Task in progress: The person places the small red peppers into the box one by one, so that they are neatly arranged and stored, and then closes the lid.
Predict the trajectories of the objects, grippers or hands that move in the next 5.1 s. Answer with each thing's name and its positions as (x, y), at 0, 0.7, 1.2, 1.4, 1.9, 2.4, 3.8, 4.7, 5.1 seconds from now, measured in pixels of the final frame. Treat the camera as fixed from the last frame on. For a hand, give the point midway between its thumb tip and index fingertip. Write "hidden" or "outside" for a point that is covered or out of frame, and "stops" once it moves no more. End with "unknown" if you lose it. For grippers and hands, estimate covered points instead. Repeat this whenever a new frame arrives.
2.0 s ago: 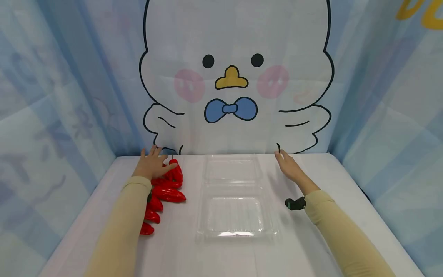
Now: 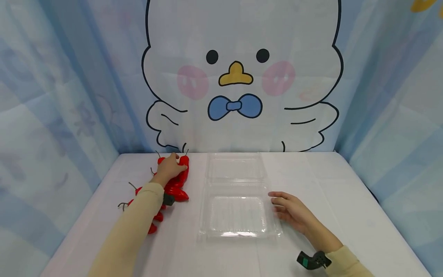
small red pepper: (183, 170) (187, 167) (187, 165) (188, 164) (191, 165) (192, 166) (197, 173) (205, 181) (208, 181)
left hand: (183, 162) (188, 159) (187, 157) (189, 158) (192, 159) (194, 162) (198, 171) (206, 177) (210, 178)

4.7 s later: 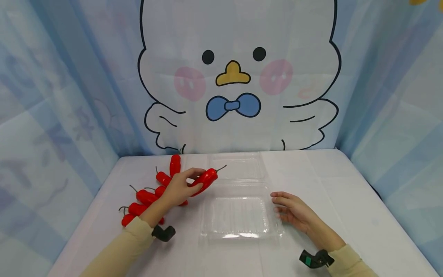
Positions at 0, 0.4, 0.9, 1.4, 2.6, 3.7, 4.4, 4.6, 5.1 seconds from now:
small red pepper: (204, 182) (208, 182) (220, 190) (224, 197) (233, 211) (234, 224) stops
left hand: (206, 177) (209, 179) (222, 188) (227, 195) (235, 209) (236, 220) (235, 225) stops

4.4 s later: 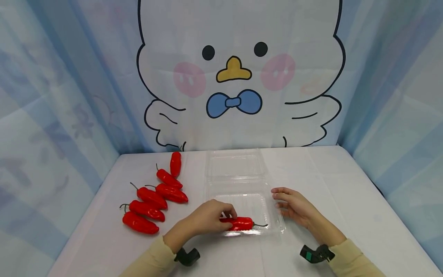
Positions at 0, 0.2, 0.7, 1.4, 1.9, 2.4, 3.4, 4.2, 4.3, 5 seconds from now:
left hand: (236, 223) (236, 223) (235, 222) (234, 219) (234, 215) (232, 209) (225, 200) (220, 194) (219, 193) (214, 189)

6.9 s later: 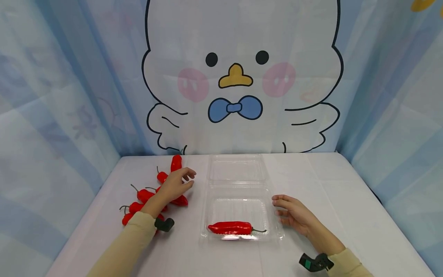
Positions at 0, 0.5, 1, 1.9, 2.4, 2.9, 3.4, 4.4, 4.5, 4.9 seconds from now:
left hand: (197, 178) (194, 174) (191, 172) (185, 168) (180, 166) (178, 164) (178, 166) (180, 168) stops

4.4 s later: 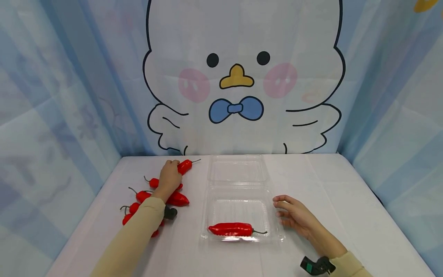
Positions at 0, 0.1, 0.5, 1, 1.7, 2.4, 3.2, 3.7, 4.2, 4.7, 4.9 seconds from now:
small red pepper: (183, 168) (183, 168) (184, 168) (185, 167) (184, 168) (188, 169) (196, 172) (202, 177) (206, 180) (209, 183) (212, 184)
left hand: (181, 168) (182, 168) (182, 168) (182, 167) (183, 168) (186, 169) (196, 172) (201, 176) (206, 181) (208, 183) (211, 184)

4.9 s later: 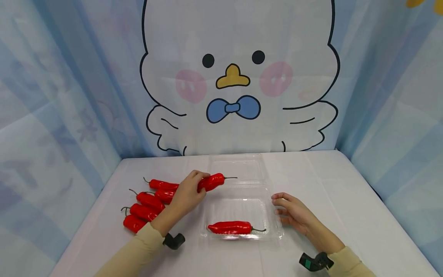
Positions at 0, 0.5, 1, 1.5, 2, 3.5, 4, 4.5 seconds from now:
small red pepper: (210, 183) (217, 187) (227, 191) (233, 201) (235, 209) (235, 214) stops
left hand: (210, 183) (217, 187) (226, 191) (232, 201) (234, 208) (233, 214) (230, 213) (226, 208)

